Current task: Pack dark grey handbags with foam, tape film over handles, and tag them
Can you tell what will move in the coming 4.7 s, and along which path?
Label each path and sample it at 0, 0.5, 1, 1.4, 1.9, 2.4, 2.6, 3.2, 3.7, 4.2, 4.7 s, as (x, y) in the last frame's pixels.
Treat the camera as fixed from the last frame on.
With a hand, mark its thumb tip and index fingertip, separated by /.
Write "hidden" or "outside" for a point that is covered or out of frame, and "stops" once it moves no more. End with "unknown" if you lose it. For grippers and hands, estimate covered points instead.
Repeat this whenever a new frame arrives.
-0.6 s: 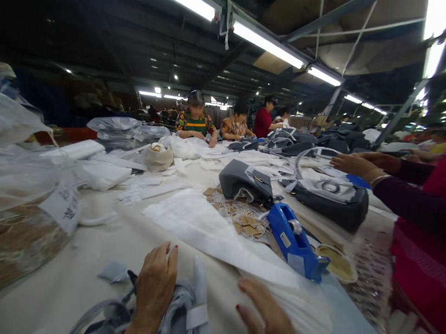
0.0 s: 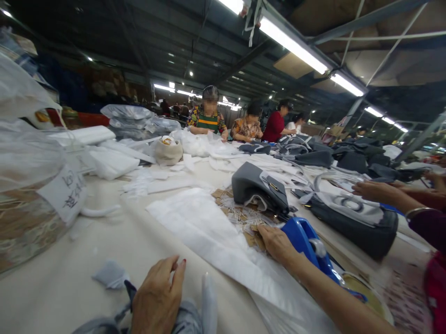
dark grey handbag: (153, 325) outside outside outside outside outside outside outside outside outside outside
brown cardboard tag with string: (259, 238) (273, 215) (217, 246) (206, 256) (184, 287) (198, 260) (186, 277) (184, 291) (185, 290) hidden hidden
left hand: (181, 264)/(180, 261) (178, 262)/(180, 258) (192, 273)/(195, 264) (169, 262)/(174, 266) (178, 268)/(182, 273) (155, 305)/(165, 308) (147, 319)/(162, 322) (157, 301)/(165, 305) (155, 302)/(165, 301) (150, 302)/(162, 307) (146, 278)/(149, 293)
right hand: (259, 235)/(257, 235) (275, 210)/(269, 213) (214, 245)/(212, 243) (215, 257)/(212, 253) (172, 278)/(169, 276) (186, 243)/(194, 250) (178, 266)/(178, 273) (171, 293)/(166, 299) (168, 294)/(166, 298) (190, 289)/(182, 290) (194, 298)/(184, 299)

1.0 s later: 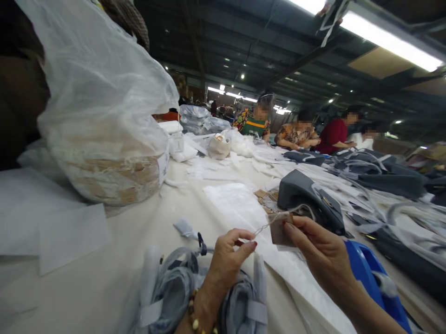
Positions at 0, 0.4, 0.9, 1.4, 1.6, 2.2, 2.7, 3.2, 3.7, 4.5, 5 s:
dark grey handbag: (202, 302) (202, 302) (202, 302) (201, 298) (203, 297) (200, 298) (199, 296) (201, 295) (204, 287) stops
brown cardboard tag with string: (282, 230) (265, 237) (248, 253) (252, 240) (239, 249) (237, 259) (239, 258) hidden hidden (240, 232) (230, 240)
left hand: (255, 244)/(256, 240) (238, 230)/(239, 235) (242, 237)/(245, 242) (218, 258)/(222, 265) (212, 265)/(219, 274) (217, 257)/(220, 264) (215, 257)/(219, 261) (214, 255)/(219, 264) (214, 237)/(216, 247) (223, 238)/(221, 251) (221, 237)/(226, 224)
right hand: (285, 227)/(278, 226) (272, 241)/(266, 238) (242, 241)/(235, 240) (244, 222)/(247, 231) (234, 239)/(232, 244) (227, 256)/(223, 259) (227, 255)/(224, 257) (240, 260)/(233, 259) (241, 269)/(233, 267) (244, 238)/(241, 235) (239, 239)/(237, 244)

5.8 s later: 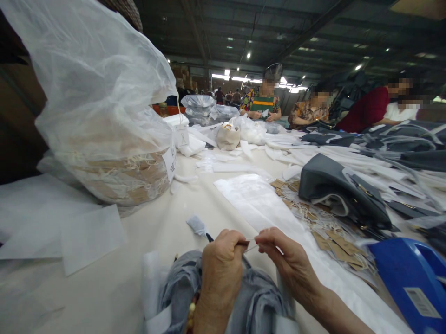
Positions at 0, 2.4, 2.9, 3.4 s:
dark grey handbag: (220, 299) (240, 210) (279, 135) (283, 155)
dark grey handbag: (341, 192) (341, 192) (341, 192) (334, 187)
right hand: (262, 243)/(255, 248) (340, 209)/(315, 219) outside (387, 202)/(383, 204)

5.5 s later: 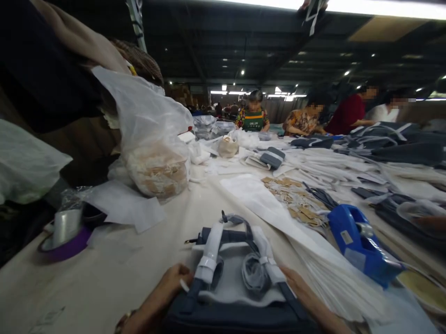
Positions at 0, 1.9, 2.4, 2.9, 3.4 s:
left hand: (191, 272)/(188, 278) (193, 301)/(206, 274) (211, 282)/(215, 273) (215, 273)/(215, 274) (207, 273)/(200, 259)

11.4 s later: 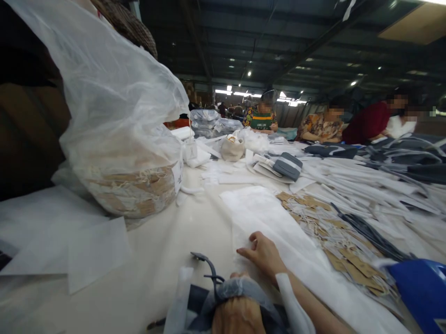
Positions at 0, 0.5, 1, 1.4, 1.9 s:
dark grey handbag: hidden (234, 302) outside outside hidden
piece of clear film: (241, 237) (232, 259) (269, 285) outside outside
right hand: (242, 254)/(245, 246) (236, 284)/(244, 277) (285, 283)/(281, 279) outside outside

